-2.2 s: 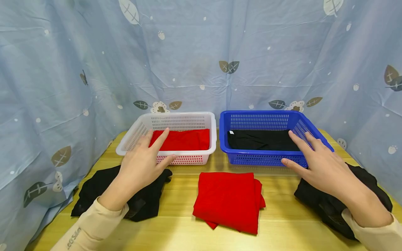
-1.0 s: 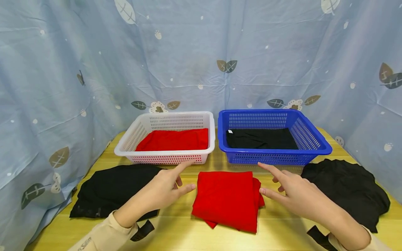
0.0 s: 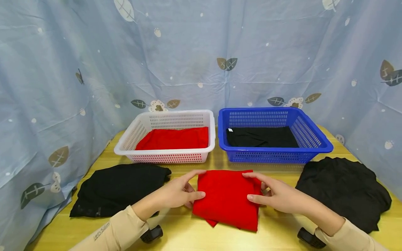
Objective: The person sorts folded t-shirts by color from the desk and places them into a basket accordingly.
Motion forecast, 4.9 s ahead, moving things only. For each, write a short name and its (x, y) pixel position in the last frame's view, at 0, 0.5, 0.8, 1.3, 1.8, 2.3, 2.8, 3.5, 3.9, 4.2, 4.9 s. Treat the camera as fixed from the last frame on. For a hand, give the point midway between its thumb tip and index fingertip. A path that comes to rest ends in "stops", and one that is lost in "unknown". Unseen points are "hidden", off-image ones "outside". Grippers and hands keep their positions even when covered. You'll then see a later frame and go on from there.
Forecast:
folded red t-shirt: (227, 198) (227, 198) (226, 197) (226, 198) (223, 194) (218, 186) (205, 166) (182, 135) (175, 128) (173, 129) (174, 135)
left hand: (204, 184) (209, 186) (211, 188) (212, 190) (209, 186) (202, 179) (188, 159) (165, 128) (159, 122) (160, 123) (163, 134)
right hand: (243, 186) (239, 189) (238, 190) (238, 191) (237, 187) (233, 181) (223, 161) (198, 130) (189, 122) (187, 123) (187, 131)

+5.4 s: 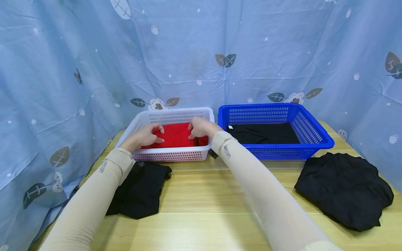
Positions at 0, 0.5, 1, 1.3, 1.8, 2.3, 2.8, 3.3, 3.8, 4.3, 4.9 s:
left hand: (161, 137) (164, 138) (162, 139) (160, 138) (153, 133) (139, 134) (120, 148) (108, 162) (104, 169) (101, 172) (105, 177)
right hand: (187, 134) (187, 137) (187, 137) (188, 136) (184, 132) (177, 135) (169, 149) (164, 170) (159, 180) (153, 183) (145, 187)

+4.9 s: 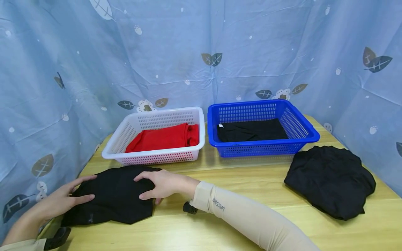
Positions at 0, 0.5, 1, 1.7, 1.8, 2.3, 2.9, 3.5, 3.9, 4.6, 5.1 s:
folded black t-shirt with gray print: (113, 195) (120, 196) (129, 197) (146, 194) (147, 193) (153, 190) (155, 187) (162, 183) (171, 173) (208, 136) (236, 122)
left hand: (93, 183) (101, 184) (110, 185) (125, 187) (126, 186) (133, 185) (133, 179) (138, 173) (146, 162) (181, 128) (210, 114)
right hand: (135, 191) (137, 192) (144, 192) (161, 189) (163, 188) (171, 184) (177, 181) (186, 177) (196, 166) (227, 131) (249, 117)

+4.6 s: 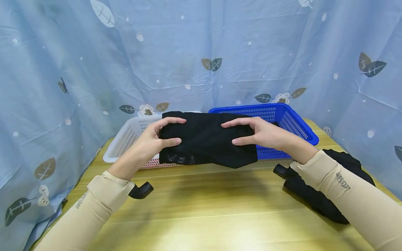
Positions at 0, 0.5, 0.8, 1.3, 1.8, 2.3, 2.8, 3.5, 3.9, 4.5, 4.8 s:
folded black t-shirt with gray print: (207, 139) (234, 125) (244, 124) (255, 125) (254, 128) (252, 130) (251, 132) (252, 132) (252, 132) (248, 131) (248, 131)
left hand: (181, 131) (209, 117) (222, 116) (234, 120) (234, 124) (233, 127) (232, 129) (231, 134) (234, 134) (244, 131) (259, 141)
right hand: (226, 135) (248, 120) (257, 117) (267, 120) (265, 125) (265, 130) (265, 132) (269, 131) (268, 129) (283, 119) (294, 122)

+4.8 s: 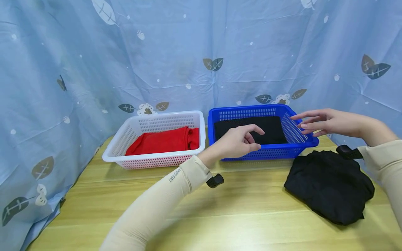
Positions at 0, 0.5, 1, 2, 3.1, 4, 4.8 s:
loosely folded black t-shirt: (329, 185) (329, 185) (329, 185) (313, 194) (268, 192) stops
left hand: (261, 142) (292, 185) (299, 195) (278, 189) (237, 171) (242, 186) (243, 187)
right hand: (295, 123) (320, 140) (332, 162) (322, 172) (298, 186) (286, 187) (290, 187)

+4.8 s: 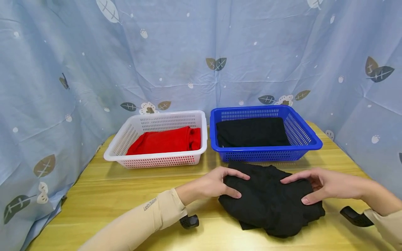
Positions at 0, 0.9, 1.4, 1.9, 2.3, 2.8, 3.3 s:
loosely folded black t-shirt: (271, 198) (268, 176) (265, 156) (263, 128) (262, 123) (258, 128) (257, 130)
left hand: (244, 189) (240, 165) (236, 143) (238, 117) (240, 114) (237, 123) (237, 129)
right hand: (292, 189) (294, 163) (289, 138) (285, 113) (282, 107) (276, 116) (276, 124)

